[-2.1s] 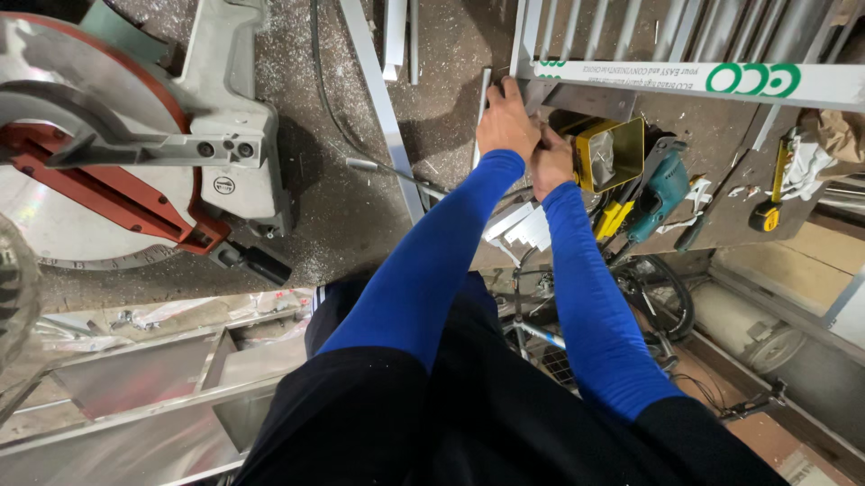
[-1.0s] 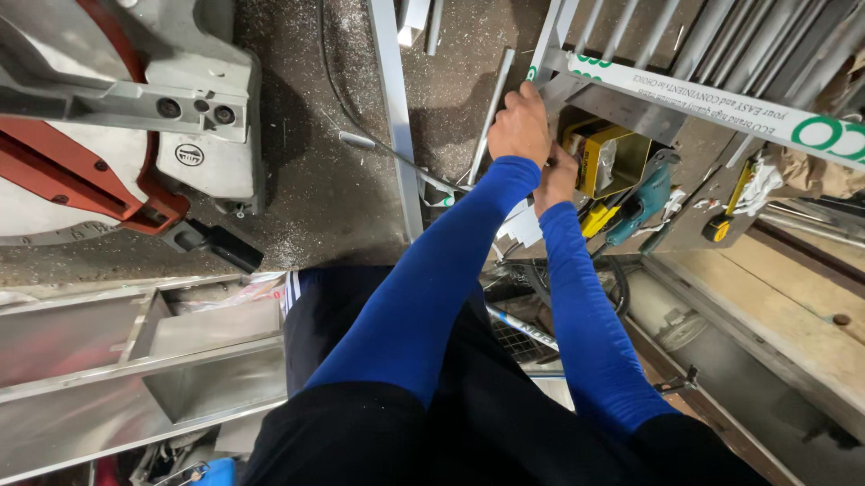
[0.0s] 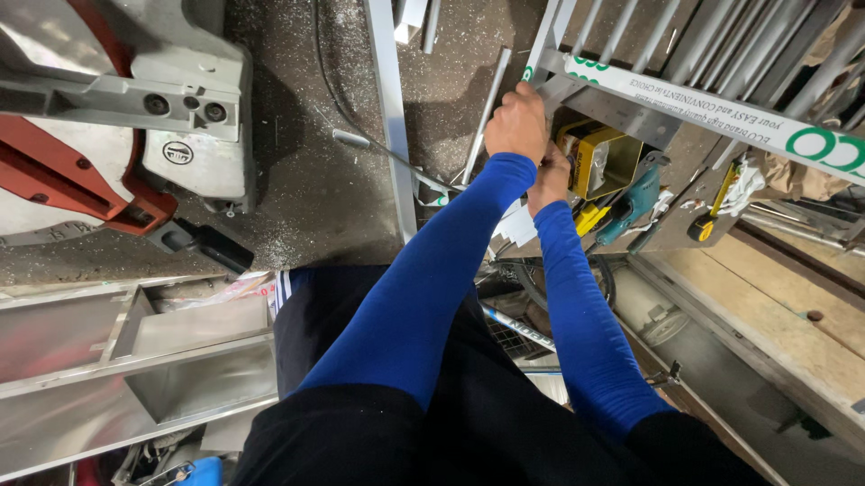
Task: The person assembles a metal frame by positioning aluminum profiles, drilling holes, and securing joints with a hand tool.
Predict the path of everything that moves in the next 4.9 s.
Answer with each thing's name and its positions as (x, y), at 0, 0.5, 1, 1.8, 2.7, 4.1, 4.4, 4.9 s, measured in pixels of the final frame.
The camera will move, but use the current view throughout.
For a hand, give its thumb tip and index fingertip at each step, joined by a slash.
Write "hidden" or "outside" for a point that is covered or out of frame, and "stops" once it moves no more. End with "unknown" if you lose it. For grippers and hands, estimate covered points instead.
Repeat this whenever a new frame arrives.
steel try square: (604, 108) (604, 107) (601, 106) (610, 112) (614, 111) (616, 105) (618, 105) (626, 110)
left hand: (528, 110)/(522, 104) (558, 107)/(544, 50) (556, 98)/(551, 44) (564, 96)/(558, 45) (558, 104)/(559, 45) (750, 236)/outside (758, 244)/outside (580, 112)/(573, 39)

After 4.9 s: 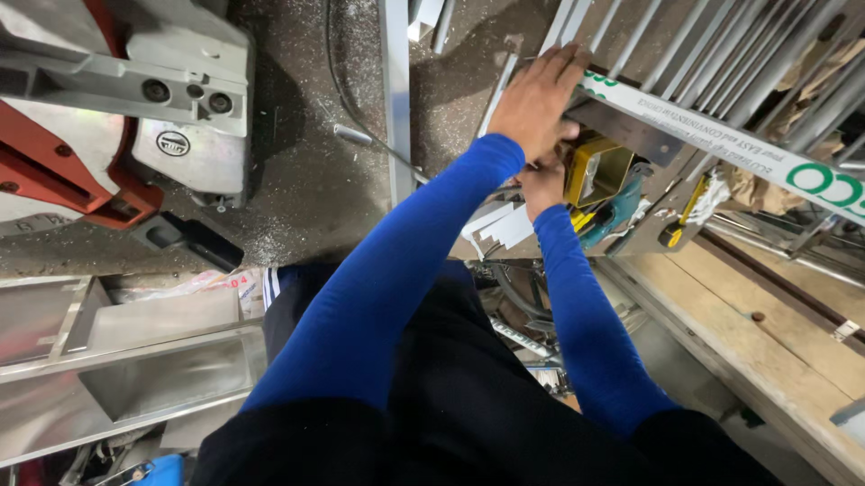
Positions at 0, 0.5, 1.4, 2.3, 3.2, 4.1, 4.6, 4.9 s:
left hand: (576, 126)/(575, 53) (786, 250)/(843, 197) (668, 157)/(650, 60) (560, 118)/(567, 60) (550, 111)/(568, 56) (546, 112)/(565, 60) stops
right hand: (516, 164)/(521, 143) (513, 159)/(518, 147) (512, 159)/(516, 147) (509, 163)/(514, 145) (521, 140)/(529, 119) (523, 137)/(527, 117) (519, 133)/(526, 116) (529, 131)/(530, 111)

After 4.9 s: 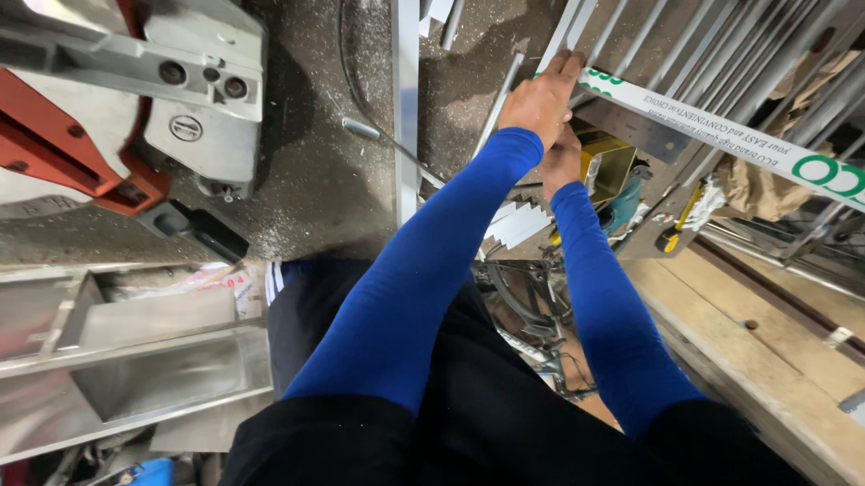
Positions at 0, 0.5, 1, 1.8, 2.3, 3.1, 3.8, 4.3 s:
aluminum slatted frame: (696, 92) (659, 90) (582, 43) (586, 9) (583, 17) outside (579, 44) (573, 48)
yellow tin box: (607, 166) (607, 166) (607, 166) (687, 231) (673, 250) stops
teal electric drill: (622, 207) (622, 207) (622, 207) (622, 207) (622, 207) (671, 287) (567, 228) (565, 222)
steel try square: (624, 124) (603, 117) (627, 141) stops
left hand: (557, 107)/(576, 57) (549, 110)/(548, 48) (520, 72)/(531, 23) (534, 79)/(547, 37) (543, 91)/(562, 36) (515, 63)/outside (531, 71)/(538, 6) (524, 67)/outside
right hand: (543, 128)/(545, 109) (525, 133)/(533, 118) (611, 244)/(615, 240) (657, 241)/(657, 247) (600, 232)/(583, 232) (645, 314)/(636, 292) (536, 260)/(549, 250) (541, 251)/(557, 235)

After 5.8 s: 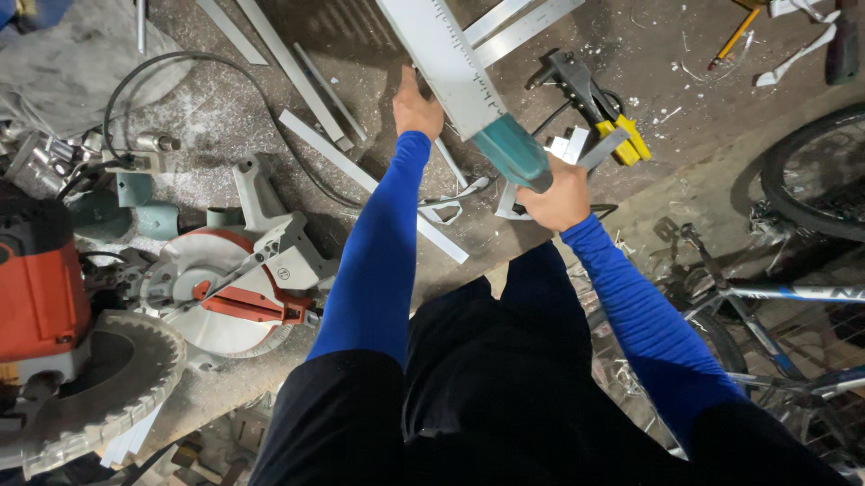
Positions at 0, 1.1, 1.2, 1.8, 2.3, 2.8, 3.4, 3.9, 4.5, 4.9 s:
aluminum slatted frame: (439, 51) (449, 35) (447, 31) (455, 32) (457, 30) (449, 30) (447, 35) (450, 34) (447, 19) (440, 17)
teal electric drill: (514, 151) (537, 148) (536, 145) (533, 143) (531, 144) (527, 144) (519, 151) stops
left hand: (438, 90)/(404, 64) (447, 86)/(411, 55) (446, 85)/(412, 54) (447, 83)/(413, 53) (448, 83)/(414, 53) (447, 83)/(417, 54) (455, 77)/(412, 58) (451, 80)/(422, 56) (446, 86)/(416, 54) (450, 80)/(422, 52)
right hand: (521, 185)/(524, 157) (587, 154)/(580, 136) (585, 151)/(578, 132) (579, 151)/(574, 130) (576, 153)/(572, 129) (572, 151)/(568, 132) (563, 155)/(560, 138) (559, 158)/(559, 141) (552, 166)/(561, 140) (560, 159)/(562, 135)

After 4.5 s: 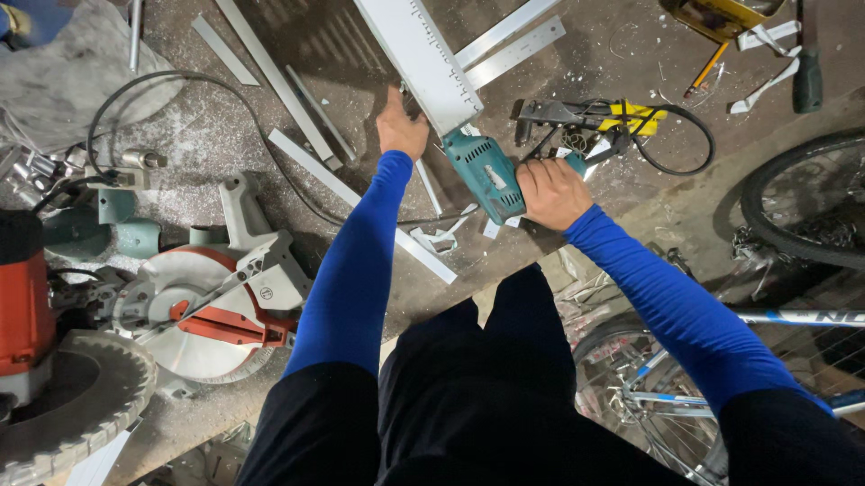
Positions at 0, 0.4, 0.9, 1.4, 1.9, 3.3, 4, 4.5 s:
aluminum slatted frame: (422, 54) (412, 52) (403, 53) (406, 51) (420, 41) (435, 27) outside (500, 4)
yellow tin box: (720, 16) (720, 16) (720, 16) (720, 16) (720, 16) (720, 16) outside outside
teal electric drill: (488, 174) (487, 171) (487, 170) (487, 171) (486, 162) (692, 65) (708, 81) (708, 81)
left hand: (421, 115)/(393, 85) (424, 110)/(398, 84) (427, 108)/(399, 83) (428, 106)/(399, 80) (420, 111)/(404, 80) (434, 109)/(408, 83) (439, 119)/(413, 94) (435, 125)/(406, 109)
right hand: (517, 192)/(524, 168) (524, 185)/(524, 163) (523, 182)/(523, 164) (527, 181)/(525, 163) (525, 175)/(523, 152) (697, 88)/(731, 96) outside outside

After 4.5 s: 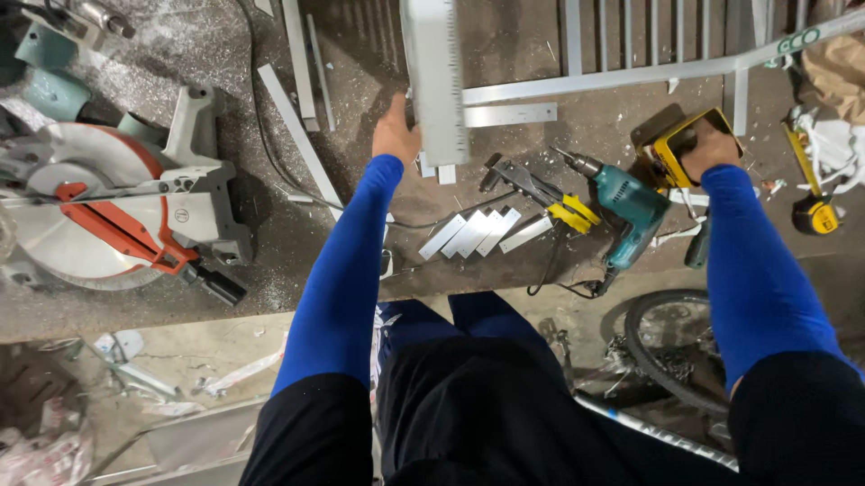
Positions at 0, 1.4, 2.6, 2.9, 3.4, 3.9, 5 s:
aluminum slatted frame: (527, 54) (549, 66) (549, 66) (549, 66) (549, 66) (507, 57) (515, 49)
yellow tin box: (689, 146) (687, 156) (696, 149) (721, 144) stops
small metal rivet: hidden hidden hidden (740, 111) (485, 179) (458, 134) (442, 113)
left hand: (422, 125)/(403, 97) (359, 241)/(355, 238) (479, 228)/(471, 210) (494, 223)/(489, 205) (483, 190)/(479, 183) (422, 130)/(406, 106) (443, 119)/(430, 92)
right hand: (689, 145)/(696, 123) (680, 145)/(690, 131) (697, 131)/(706, 122) (740, 126)/(744, 116) (495, 187)/(499, 176) (455, 133)/(457, 127) (443, 118)/(449, 112)

